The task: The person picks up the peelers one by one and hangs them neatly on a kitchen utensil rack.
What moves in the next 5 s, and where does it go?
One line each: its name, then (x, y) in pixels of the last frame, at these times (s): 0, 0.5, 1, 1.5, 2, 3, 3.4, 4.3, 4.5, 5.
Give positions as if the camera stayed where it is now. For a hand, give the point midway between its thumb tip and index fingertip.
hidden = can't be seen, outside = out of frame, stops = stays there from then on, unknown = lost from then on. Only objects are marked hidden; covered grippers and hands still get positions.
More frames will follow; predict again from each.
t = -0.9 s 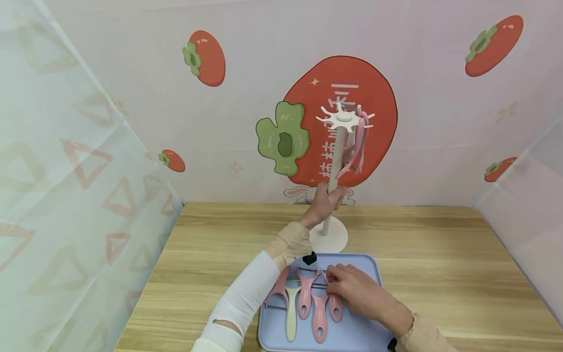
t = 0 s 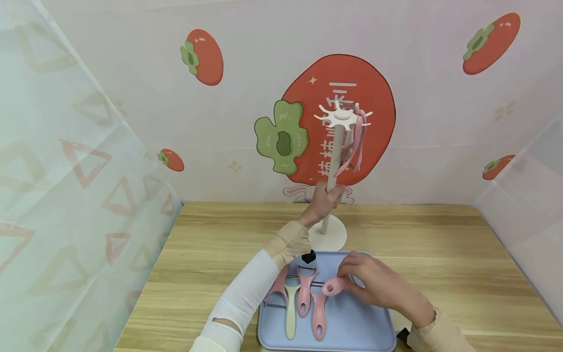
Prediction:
pink peeler: (340, 284) (348, 256) (359, 214) (362, 188) (362, 167) (354, 151) (349, 150) (346, 149) stops
right hand: (338, 286) (346, 264) (358, 219) (361, 190) (362, 168) (353, 153) (347, 151) (343, 153) (343, 158) (349, 173)

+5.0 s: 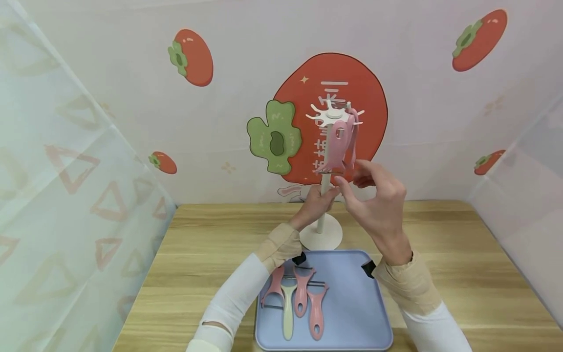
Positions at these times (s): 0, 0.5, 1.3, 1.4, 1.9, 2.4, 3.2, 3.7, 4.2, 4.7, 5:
pink peeler: (275, 286) (275, 286) (275, 286) (275, 286) (275, 286) (278, 278) (277, 275) (277, 274) (275, 265) (279, 253) (287, 234)
left hand: (332, 196) (331, 191) (291, 217) (286, 223) (278, 258) (271, 274) (270, 284) (272, 281) (270, 268) (275, 252) (284, 230)
right hand: (342, 172) (343, 186) (311, 189) (309, 189) (311, 192) stops

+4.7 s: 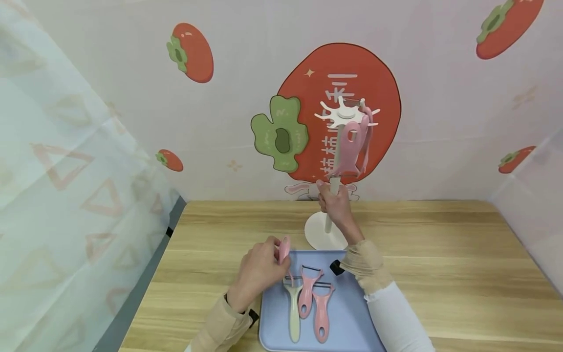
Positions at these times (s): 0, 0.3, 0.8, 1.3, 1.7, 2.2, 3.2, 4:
pink peeler: (283, 256) (291, 238) (296, 192) (308, 159) (314, 148) (320, 147) stops
left hand: (280, 254) (289, 232) (293, 191) (304, 159) (311, 149) (317, 148) (322, 146) (306, 165)

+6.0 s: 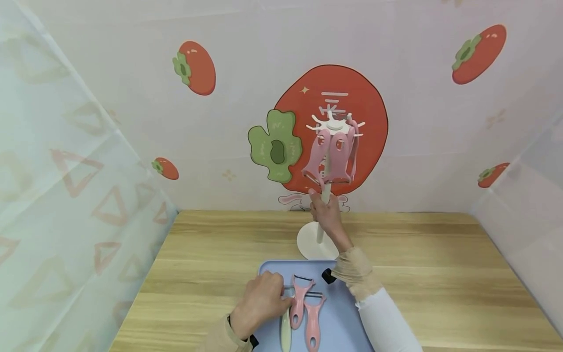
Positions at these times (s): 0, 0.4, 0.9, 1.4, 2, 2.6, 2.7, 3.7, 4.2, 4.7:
pale green peeler: (286, 320) (286, 319) (286, 319) (285, 320) (280, 322) (275, 300) (275, 299) (276, 259) (276, 227) (277, 193)
left hand: (281, 304) (283, 303) (281, 308) (280, 306) (278, 306) (272, 298) (270, 297) (274, 269) (275, 234) (275, 196)

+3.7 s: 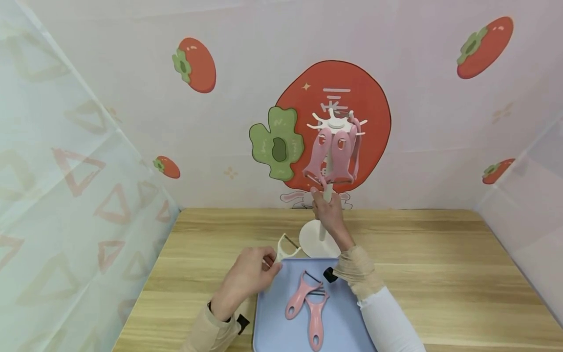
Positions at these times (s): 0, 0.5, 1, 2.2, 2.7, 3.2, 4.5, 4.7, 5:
pale green peeler: (278, 258) (277, 226) (278, 191) (293, 144) (299, 151) (302, 153) (306, 155) stops
left hand: (276, 268) (277, 233) (277, 195) (291, 146) (296, 151) (299, 151) (296, 158) (294, 165) (294, 183)

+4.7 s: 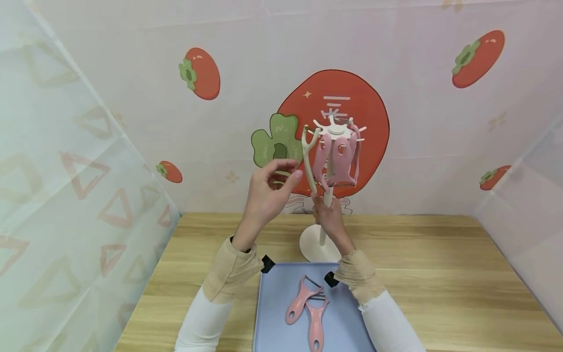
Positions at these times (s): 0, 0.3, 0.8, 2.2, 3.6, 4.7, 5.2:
pink peeler: (301, 300) (301, 300) (301, 300) (299, 303) (296, 307) (295, 275) (295, 259)
left hand: (295, 169) (296, 187) (306, 223) (299, 300) (295, 305) (294, 280) (294, 260)

